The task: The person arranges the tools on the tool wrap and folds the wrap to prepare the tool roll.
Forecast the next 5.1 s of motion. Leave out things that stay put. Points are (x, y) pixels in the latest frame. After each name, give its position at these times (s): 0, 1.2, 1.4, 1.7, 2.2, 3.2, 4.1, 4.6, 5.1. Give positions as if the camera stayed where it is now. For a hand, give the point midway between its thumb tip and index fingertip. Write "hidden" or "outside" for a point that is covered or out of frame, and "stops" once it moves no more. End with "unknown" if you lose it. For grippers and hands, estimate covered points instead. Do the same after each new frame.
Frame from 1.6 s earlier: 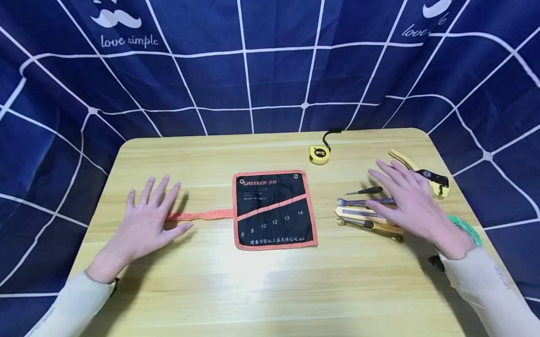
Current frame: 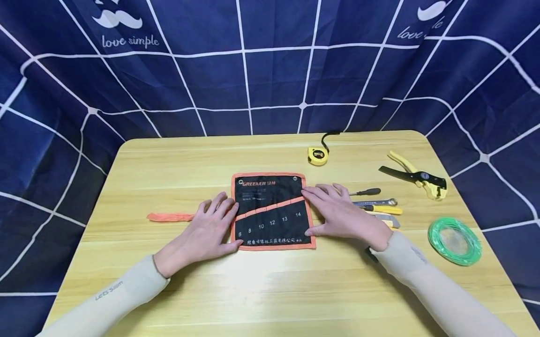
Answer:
black tool wrap with orange trim: (272, 212) (269, 199) stops
pale yellow utility knife: (386, 221) (386, 221) (386, 221) (386, 221) (386, 221) (386, 221) (386, 221) (362, 213) (362, 214)
left hand: (249, 224) (241, 217) (242, 213) (241, 208) (247, 210) (253, 215) (251, 218) (245, 215) (245, 216)
right hand: (312, 213) (313, 203) (316, 203) (318, 202) (318, 204) (312, 212) (357, 213) (376, 220) (384, 218)

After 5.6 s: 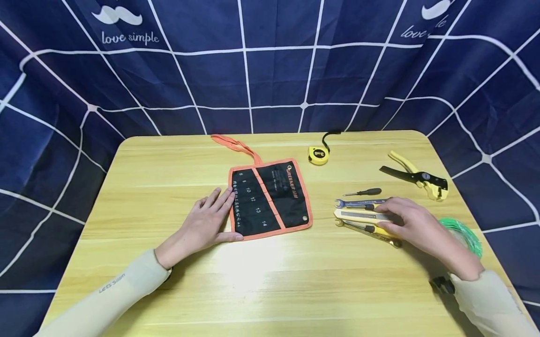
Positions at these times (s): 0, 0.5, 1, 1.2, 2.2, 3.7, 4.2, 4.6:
pale yellow utility knife: (365, 216) (366, 216) (361, 215) (353, 215) (319, 217) (307, 219) (303, 219) (298, 218)
right hand: (387, 219) (384, 221) (380, 218) (372, 218) (339, 218) (326, 221) (320, 222) (312, 221)

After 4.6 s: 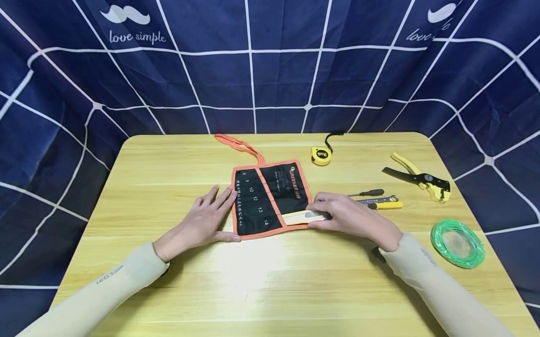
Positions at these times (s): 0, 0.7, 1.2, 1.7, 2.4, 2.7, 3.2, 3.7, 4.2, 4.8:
pale yellow utility knife: (302, 218) (296, 220) (293, 220) stops
right hand: (316, 221) (311, 222) (306, 221) (304, 220) (303, 222) (304, 221) (306, 221) (333, 211) (366, 209) (387, 199)

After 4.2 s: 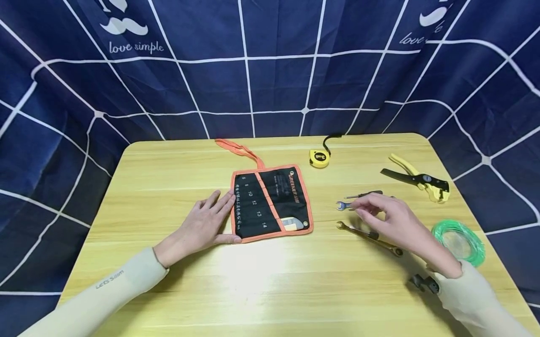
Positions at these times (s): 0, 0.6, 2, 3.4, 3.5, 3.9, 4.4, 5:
silver combination wrench: (348, 205) (348, 205) (367, 205) (352, 205) (347, 207) (332, 203) (319, 209) (309, 207)
right hand: (365, 210) (386, 200) (396, 203) (384, 208) (380, 208) (368, 207) (352, 207) (342, 203)

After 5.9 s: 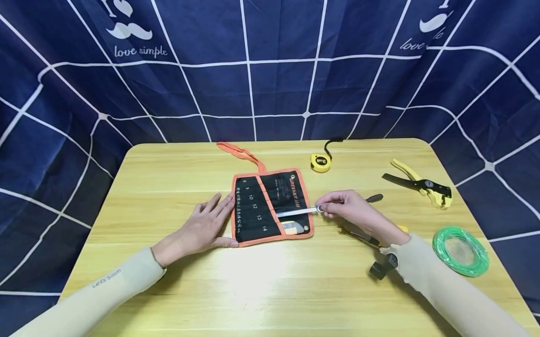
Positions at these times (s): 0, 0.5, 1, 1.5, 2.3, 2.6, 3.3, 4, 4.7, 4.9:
silver combination wrench: (298, 212) (292, 213) (288, 213) stops
right hand: (328, 208) (317, 210) (310, 210) (307, 211) (312, 209) (322, 207) (362, 216) (402, 248) (415, 259) (412, 259)

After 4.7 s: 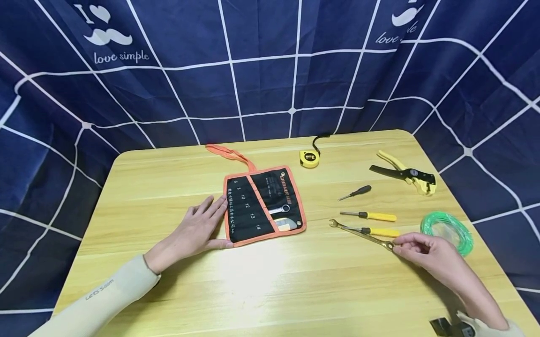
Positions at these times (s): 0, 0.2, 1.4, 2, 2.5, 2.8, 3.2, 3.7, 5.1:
gold combination wrench: (364, 236) (364, 235) (348, 238) (340, 228) (324, 202) (316, 198) (305, 197) (294, 196) (278, 199)
right hand: (404, 247) (402, 247) (386, 247) (381, 228) (362, 206) (351, 200) (340, 194) (326, 192) (302, 197)

